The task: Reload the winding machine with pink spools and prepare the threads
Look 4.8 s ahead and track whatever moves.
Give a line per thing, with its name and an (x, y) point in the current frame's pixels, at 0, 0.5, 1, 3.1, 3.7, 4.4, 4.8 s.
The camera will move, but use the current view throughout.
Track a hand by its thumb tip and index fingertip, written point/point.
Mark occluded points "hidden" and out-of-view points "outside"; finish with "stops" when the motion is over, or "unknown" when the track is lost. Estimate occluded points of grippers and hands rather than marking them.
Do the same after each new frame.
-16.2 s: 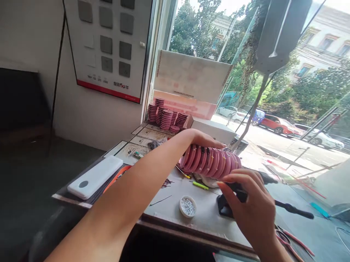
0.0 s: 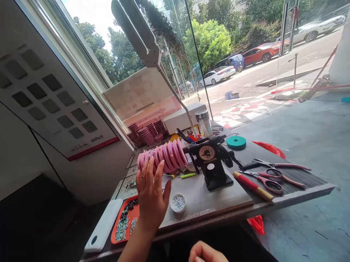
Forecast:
row of pink spools: (163, 157) (168, 157) (165, 158) (157, 166) stops
black crank handle of the winding machine: (251, 166) (251, 166) (251, 166) (255, 160) (249, 165) (255, 170) (247, 147)
left hand: (166, 178)/(163, 161) (166, 157)/(161, 145) (163, 148)/(159, 144) unknown

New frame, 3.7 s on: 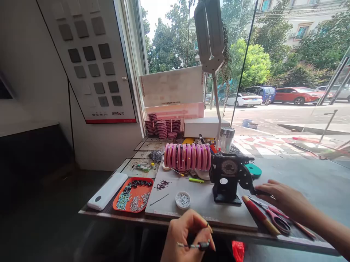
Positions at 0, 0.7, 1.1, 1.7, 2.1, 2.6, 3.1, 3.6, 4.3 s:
black crank handle of the winding machine: (262, 192) (270, 198) (272, 174) (269, 169) (265, 164) (261, 161) (263, 164) stops
left hand: (213, 229)/(212, 241) (204, 182)/(203, 188) (202, 168)/(208, 169) (190, 173)/(194, 168) (199, 179)/(200, 172) (198, 156)/(201, 146) (196, 163)/(200, 152) (197, 160)/(200, 149) (198, 144)/(198, 143)
right hand: (258, 194)/(254, 196) (272, 202)/(266, 195) (274, 179)/(267, 172) (269, 173)/(264, 167) (264, 166)/(258, 162) (255, 161)/(250, 155) (210, 169)/(214, 177) (205, 170)/(208, 180) (196, 188)/(191, 191)

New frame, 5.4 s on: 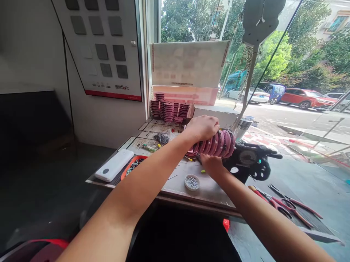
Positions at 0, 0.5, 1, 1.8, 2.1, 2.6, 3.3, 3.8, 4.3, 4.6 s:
row of pink spools: (212, 144) (216, 146) (217, 146) (214, 145) (214, 144) (214, 144) (212, 143) (211, 141) (206, 141) (205, 141)
left hand: (218, 126)/(216, 128) (219, 128)/(217, 130) (219, 129)/(217, 130) (219, 126)/(216, 130) (219, 126)/(216, 130) (219, 125)/(216, 129) (219, 125)/(215, 129) (230, 136)/(218, 131) (233, 128)/(216, 137) (236, 130)/(215, 139)

